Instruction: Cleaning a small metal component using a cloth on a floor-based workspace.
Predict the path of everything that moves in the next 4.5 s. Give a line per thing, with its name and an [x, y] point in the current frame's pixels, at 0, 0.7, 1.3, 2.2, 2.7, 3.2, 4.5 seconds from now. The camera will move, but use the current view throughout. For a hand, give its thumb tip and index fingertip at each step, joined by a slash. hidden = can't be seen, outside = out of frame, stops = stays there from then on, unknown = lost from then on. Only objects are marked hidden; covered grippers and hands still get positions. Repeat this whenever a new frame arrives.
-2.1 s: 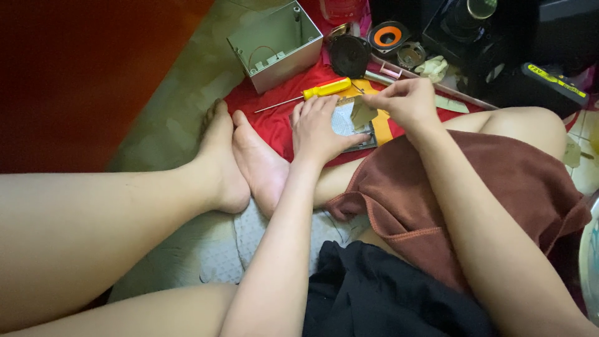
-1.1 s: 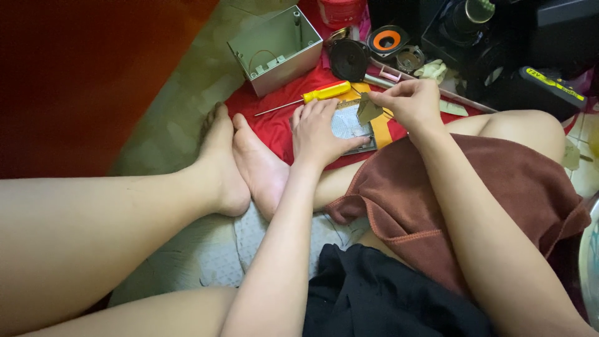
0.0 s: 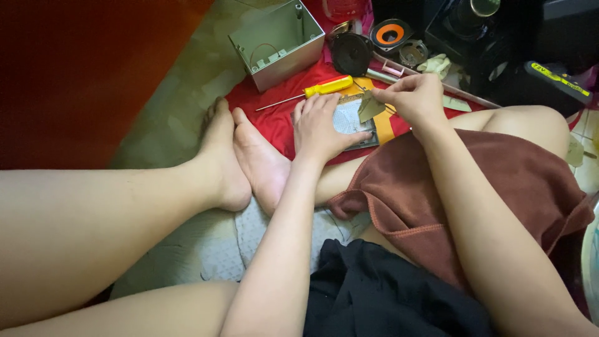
small olive-green cloth scrap: [370, 107] [368, 109] [376, 88] [367, 90] [363, 95] [358, 103] [368, 101]
right hand: [374, 94]/[385, 97] [374, 96]/[384, 98] [385, 75]/[396, 79] [376, 77]/[385, 81] [370, 83]/[379, 86] [365, 90]/[374, 94] [375, 86]/[384, 90]

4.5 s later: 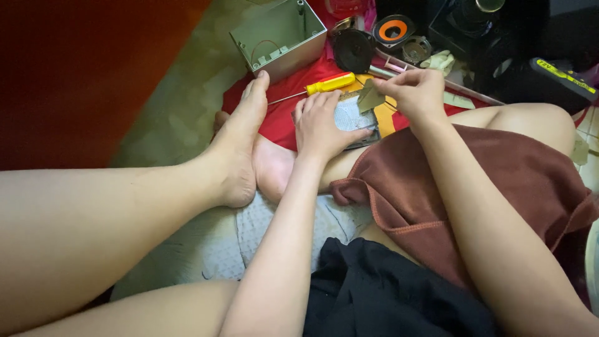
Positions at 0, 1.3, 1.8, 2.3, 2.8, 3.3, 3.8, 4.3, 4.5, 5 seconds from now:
right hand: [376, 83]/[386, 86] [364, 91]/[376, 94] [366, 89]/[377, 92] [377, 84]/[387, 88] [372, 90]/[383, 95] [379, 77]/[388, 80] [380, 79]/[388, 83] [379, 79]/[387, 83] [369, 83]/[376, 83] [365, 81]/[375, 85]

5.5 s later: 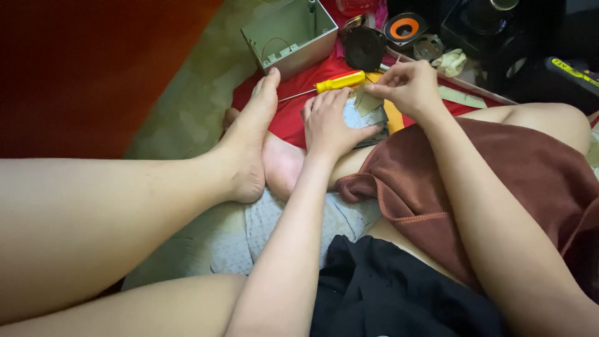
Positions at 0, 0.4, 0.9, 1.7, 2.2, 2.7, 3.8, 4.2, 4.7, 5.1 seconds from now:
small olive-green cloth scrap: [367, 99] [366, 96] [367, 95] [367, 94] [368, 95] [398, 63] [394, 67] [391, 68] [391, 68] [361, 96]
rectangular silver metal grille cover: [354, 113] [353, 112] [353, 112] [352, 113] [352, 113] [348, 92] [347, 35] [349, 120] [341, 115] [335, 119]
left hand: [379, 128]/[348, 89] [379, 127]/[349, 88] [379, 126]/[347, 88] [379, 127]/[348, 87] [379, 130]/[349, 89] [372, 119]/[340, 92] [363, 86]/[347, 42] [329, 133]/[353, 99] [332, 117]/[324, 80] [314, 109]/[286, 106]
right hand: [371, 89]/[380, 87] [372, 84]/[383, 84] [372, 84]/[381, 84] [372, 84]/[380, 84] [372, 84]/[383, 86] [414, 52]/[416, 62] [409, 56]/[412, 66] [401, 56]/[408, 67] [400, 58]/[409, 66] [367, 86]/[375, 92]

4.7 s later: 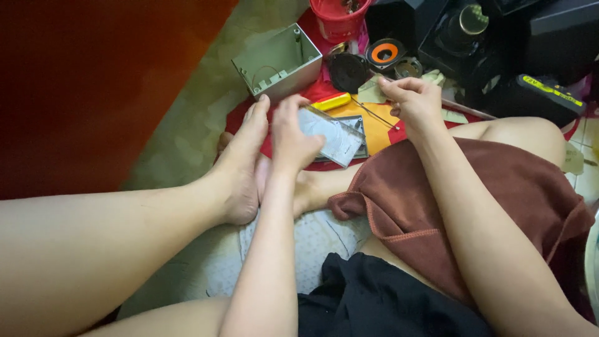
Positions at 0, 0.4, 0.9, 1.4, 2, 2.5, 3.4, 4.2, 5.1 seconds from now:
small olive-green cloth scrap: [372, 90] [346, 117] [348, 112] [353, 110] [349, 113] [339, 113] [350, 106] [339, 113] [334, 122]
rectangular silver metal grille cover: [328, 136] [323, 139] [318, 136] [318, 136] [321, 139] [316, 141] [319, 135] stops
left hand: [319, 138]/[309, 104] [302, 131]/[276, 129] [290, 124]/[293, 132] [292, 121]/[300, 131] [294, 117]/[305, 130] [290, 121]/[298, 132] [294, 114]/[305, 131] stops
right hand: [378, 81]/[388, 88] [350, 108]/[359, 113] [352, 105]/[358, 104] [358, 102]/[368, 105] [354, 106]/[364, 109] [345, 107]/[354, 108] [353, 98]/[359, 98] [340, 106]/[348, 106] [335, 113]/[344, 111]

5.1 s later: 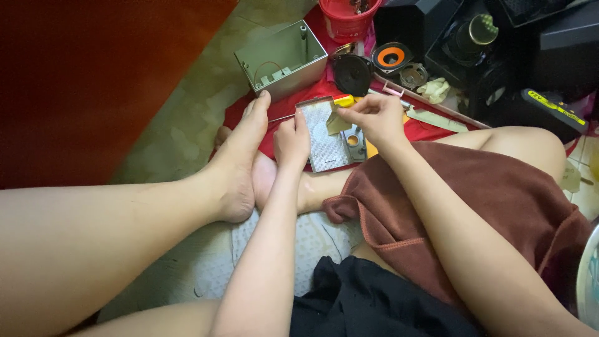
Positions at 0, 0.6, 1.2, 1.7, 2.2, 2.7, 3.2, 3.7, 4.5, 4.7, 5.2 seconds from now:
small olive-green cloth scrap: [337, 122] [350, 112] [341, 119] [338, 122] [334, 126] [334, 126] [340, 122] [341, 119] [348, 108] [335, 121] [339, 119]
right hand: [339, 113]/[348, 111] [353, 105]/[361, 105] [344, 110]/[351, 108] [341, 113]/[349, 110] [338, 119]/[345, 116] [338, 117]/[344, 114] [344, 113]/[350, 111] [346, 109]/[354, 108] [354, 103]/[360, 101] [339, 113]/[345, 110] [343, 110]/[350, 108]

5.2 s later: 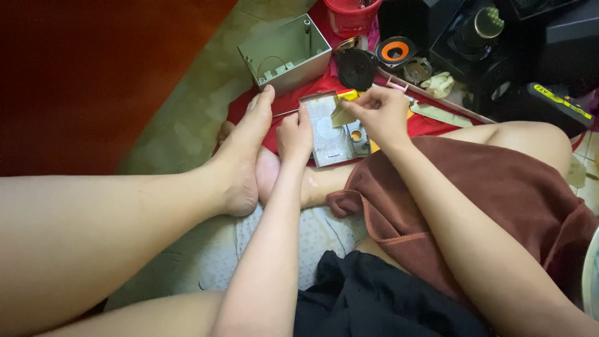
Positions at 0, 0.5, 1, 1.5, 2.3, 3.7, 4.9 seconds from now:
small olive-green cloth scrap: [343, 115] [342, 117] [339, 121] [336, 126] [334, 127] [352, 106] [378, 90]
left hand: [302, 106]/[311, 119] [301, 108]/[312, 122] [301, 107]/[312, 125] [301, 107]/[311, 126] [302, 107]/[312, 123] [301, 107]/[312, 126] [359, 153]/[311, 112]
right hand: [347, 106]/[354, 104] [346, 109]/[352, 107] [344, 114]/[348, 111] [341, 118]/[347, 115] [340, 116]/[345, 115] [358, 99]/[363, 97] [385, 76]/[393, 83]

